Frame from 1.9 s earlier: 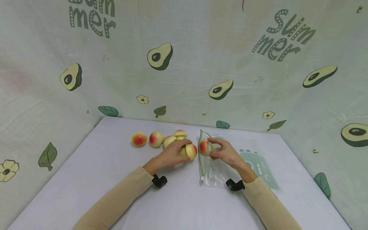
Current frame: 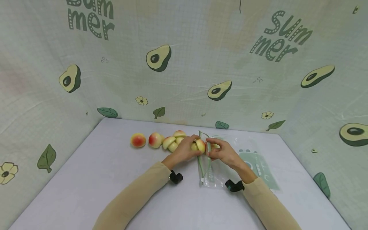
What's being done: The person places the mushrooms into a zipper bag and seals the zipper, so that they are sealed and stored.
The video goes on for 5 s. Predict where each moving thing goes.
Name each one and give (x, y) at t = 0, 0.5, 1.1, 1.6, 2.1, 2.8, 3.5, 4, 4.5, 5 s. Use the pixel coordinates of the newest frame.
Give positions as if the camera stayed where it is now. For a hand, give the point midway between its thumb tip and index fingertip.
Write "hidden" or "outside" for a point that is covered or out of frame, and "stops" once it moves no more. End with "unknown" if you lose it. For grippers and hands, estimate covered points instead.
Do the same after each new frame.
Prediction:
left hand: (202, 146) (204, 146) (198, 149) (201, 148) (200, 149) (202, 148) (197, 150) (189, 153) (174, 147) (156, 138)

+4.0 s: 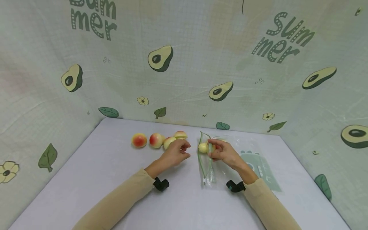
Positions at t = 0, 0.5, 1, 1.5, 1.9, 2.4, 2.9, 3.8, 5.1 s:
bright yellow mushroom with red-tipped cap: (139, 140) (139, 140) (139, 140) (139, 140) (139, 140) (140, 139) (140, 140) (141, 142) (143, 150)
left hand: (190, 153) (175, 147) (157, 139) (146, 135) (141, 136) (140, 138) (140, 139) (138, 142) (144, 150)

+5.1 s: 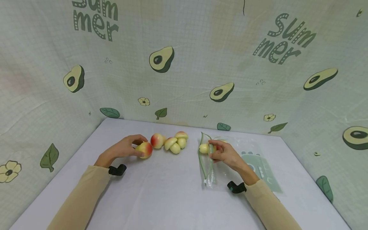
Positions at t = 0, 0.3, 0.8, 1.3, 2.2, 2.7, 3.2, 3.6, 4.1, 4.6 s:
bright yellow mushroom with red-tipped cap: (144, 150) (147, 151) (151, 152) (154, 153) (162, 156) (162, 156) (167, 156) (175, 158) (184, 156) (191, 151)
left hand: (145, 151) (147, 151) (150, 153) (155, 154) (162, 158) (163, 157) (168, 158) (175, 159) (185, 158) (192, 152)

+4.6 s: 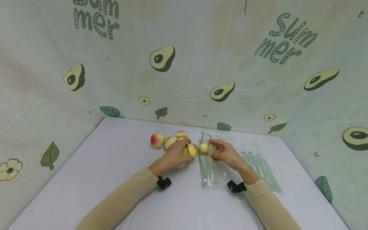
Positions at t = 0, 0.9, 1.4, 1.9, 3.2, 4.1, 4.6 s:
pale yellow mushroom with red-tipped cap: (207, 148) (207, 148) (211, 149) (216, 149) hidden hidden hidden
bright yellow mushroom with red-tipped cap: (191, 150) (194, 147) (198, 147) (202, 149) (203, 149) (206, 149) (209, 149)
pale yellow mushroom with red-tipped cap: hidden hidden (226, 143) (228, 144) (232, 145) (235, 146) (237, 146)
left hand: (192, 152) (195, 149) (199, 149) (204, 151) (201, 151) (202, 150) (204, 150)

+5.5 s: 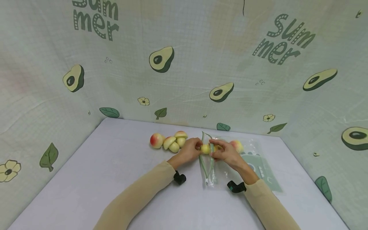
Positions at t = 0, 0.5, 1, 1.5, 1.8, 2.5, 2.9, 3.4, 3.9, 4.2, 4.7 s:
left hand: (204, 150) (199, 152) (191, 151) (181, 145) (172, 140) (162, 139) (159, 140) (159, 140) (158, 140) (158, 140) (158, 137)

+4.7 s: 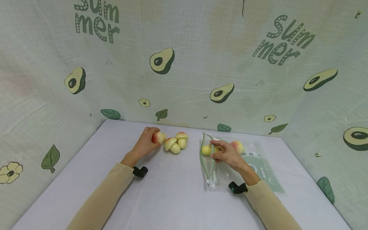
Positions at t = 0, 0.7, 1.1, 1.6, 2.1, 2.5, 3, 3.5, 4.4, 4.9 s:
cream mushroom with red-tipped cap: (159, 138) (164, 135) (169, 138) (174, 141) (177, 143) (179, 144) (188, 146) (193, 149) (195, 149) (198, 151)
left hand: (158, 138) (165, 135) (170, 139) (175, 142) (177, 143) (180, 145) (189, 147) (194, 150) (197, 150) (200, 151)

